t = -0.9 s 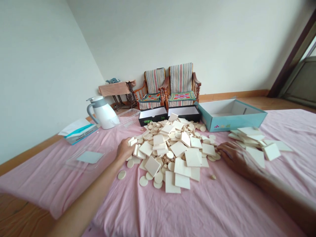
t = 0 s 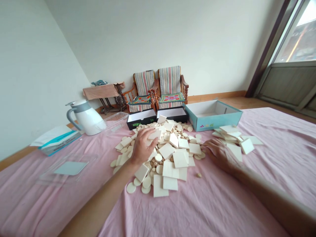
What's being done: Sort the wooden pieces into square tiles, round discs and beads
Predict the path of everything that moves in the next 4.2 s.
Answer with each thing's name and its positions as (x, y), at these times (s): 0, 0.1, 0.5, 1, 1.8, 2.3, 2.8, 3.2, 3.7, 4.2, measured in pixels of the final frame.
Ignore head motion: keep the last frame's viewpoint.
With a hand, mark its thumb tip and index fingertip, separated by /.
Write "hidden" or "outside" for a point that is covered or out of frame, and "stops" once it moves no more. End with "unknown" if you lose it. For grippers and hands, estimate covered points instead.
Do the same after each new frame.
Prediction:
square wooden tile: (195, 149) (195, 149) (195, 149) (195, 149) (195, 147) (210, 132) hidden hidden hidden hidden
square wooden tile: (183, 143) (183, 143) (183, 143) (183, 143) (183, 143) (183, 143) (183, 143) (186, 144) (228, 124) hidden
square wooden tile: (166, 151) (166, 151) (166, 151) (166, 151) (166, 151) (166, 151) (166, 151) (166, 151) (166, 151) (182, 155)
square wooden tile: (171, 169) (171, 169) (172, 174) (171, 167) (169, 163) (167, 163) (169, 163) stops
left hand: (159, 138)/(158, 132) (164, 153)/(164, 147) (177, 196)/(178, 164) (169, 174)/(172, 158) (168, 169)/(170, 156) (166, 167)/(169, 154) (167, 168)/(169, 154) stops
right hand: (205, 148)/(202, 148) (202, 147)/(199, 147) (180, 168)/(172, 153) (216, 131)/(220, 122) (194, 152)/(191, 144) (208, 136)/(208, 128) (209, 133)/(206, 128) (187, 150)/(184, 140) (221, 128)/(225, 117) (184, 163)/(179, 149)

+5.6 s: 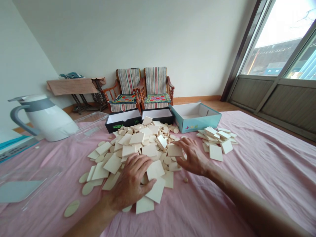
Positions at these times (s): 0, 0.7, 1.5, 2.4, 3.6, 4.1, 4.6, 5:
left hand: (154, 177)/(155, 163) (150, 174)/(150, 157) (142, 165)/(144, 156) (142, 164)/(144, 156) (143, 165)/(146, 158) stops
right hand: (179, 156)/(175, 145) (169, 173)/(162, 160) (209, 129)/(215, 123) (182, 167)/(168, 158) (176, 144)/(170, 138) (176, 145)/(171, 140) (183, 162)/(176, 150) (171, 156)/(162, 152)

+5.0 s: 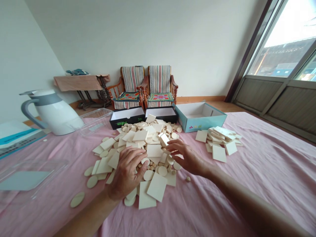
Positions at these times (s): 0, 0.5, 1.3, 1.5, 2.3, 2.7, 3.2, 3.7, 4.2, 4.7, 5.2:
square wooden tile: hidden hidden (163, 140) (163, 140) (212, 138) hidden hidden hidden hidden hidden hidden
square wooden tile: hidden hidden (149, 130) (149, 130) (149, 130) (149, 130) (150, 132) (203, 140) hidden hidden hidden
left hand: (146, 161)/(149, 157) (145, 162)/(149, 158) (137, 164)/(142, 160) (134, 165)/(139, 160) (132, 161)/(137, 158) (130, 161)/(135, 157) (127, 160)/(133, 155) (133, 160)/(135, 149) (135, 159)/(131, 147) (144, 157)/(150, 148) (132, 158)/(137, 151)
right hand: (174, 154)/(166, 150) (162, 141)/(165, 139) (183, 141)/(181, 134) (166, 142)/(165, 136) (210, 141)/(210, 131) (177, 140)/(173, 131) (151, 137)/(149, 127) (201, 144)/(199, 133) (183, 152)/(178, 144) (183, 156)/(176, 151) (177, 159)/(175, 150)

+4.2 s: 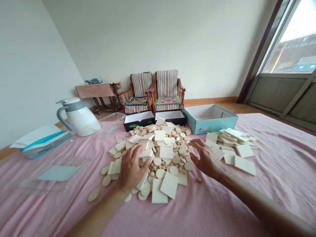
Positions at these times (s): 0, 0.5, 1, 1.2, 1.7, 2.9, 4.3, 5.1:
square wooden tile: hidden hidden (185, 151) (186, 151) (226, 140) hidden hidden hidden
square wooden tile: hidden hidden (182, 141) (182, 141) (182, 141) (182, 141) (189, 141) (226, 136)
left hand: (148, 157)/(144, 146) (156, 155)/(161, 148) (146, 156)/(150, 150) (145, 156)/(149, 150) (146, 157)/(151, 151) stops
right hand: (193, 152)/(188, 145) (193, 156)/(186, 152) (187, 159)/(185, 150) (185, 156)/(186, 150) (221, 141)/(221, 133) (227, 135)/(226, 130) (192, 148)/(191, 136) (219, 135)/(224, 129)

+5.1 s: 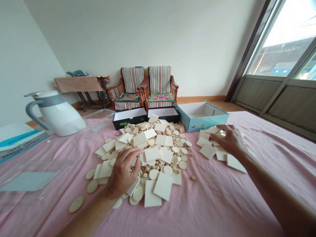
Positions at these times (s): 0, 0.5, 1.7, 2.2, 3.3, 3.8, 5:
square wooden tile: (166, 155) (166, 155) (166, 155) hidden (163, 157) (165, 155) (203, 136)
right hand: (212, 133)/(216, 127) (196, 139)/(194, 136) (196, 136)/(195, 128) (156, 161)/(152, 149) (171, 161)/(161, 152) (169, 155)/(164, 153) (202, 141)/(202, 134)

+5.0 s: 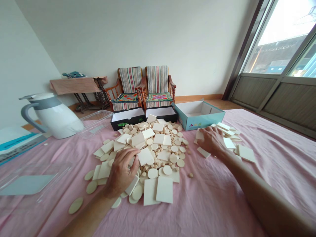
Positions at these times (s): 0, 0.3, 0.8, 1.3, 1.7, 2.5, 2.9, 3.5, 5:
square wooden tile: (200, 135) (211, 130) (215, 131) (215, 131) hidden hidden hidden hidden hidden
square wooden tile: (167, 140) (167, 140) (168, 141) (173, 141) (199, 138) (205, 134) (209, 133) (208, 134) hidden
left hand: (136, 158)/(141, 153) (137, 158)/(141, 153) (137, 157)/(141, 153) (136, 157)/(140, 153) (139, 158)/(143, 154) (188, 155)/(188, 149) (196, 144)/(187, 139) (186, 149)/(187, 144) (173, 150)/(171, 145)
right hand: (199, 139)/(199, 133) (209, 132)/(210, 125) (169, 146)/(167, 135) (173, 146)/(175, 136) (198, 143)/(199, 133) (199, 138)/(200, 128) (203, 135)/(205, 125) (202, 137)/(204, 126) (195, 146)/(195, 137)

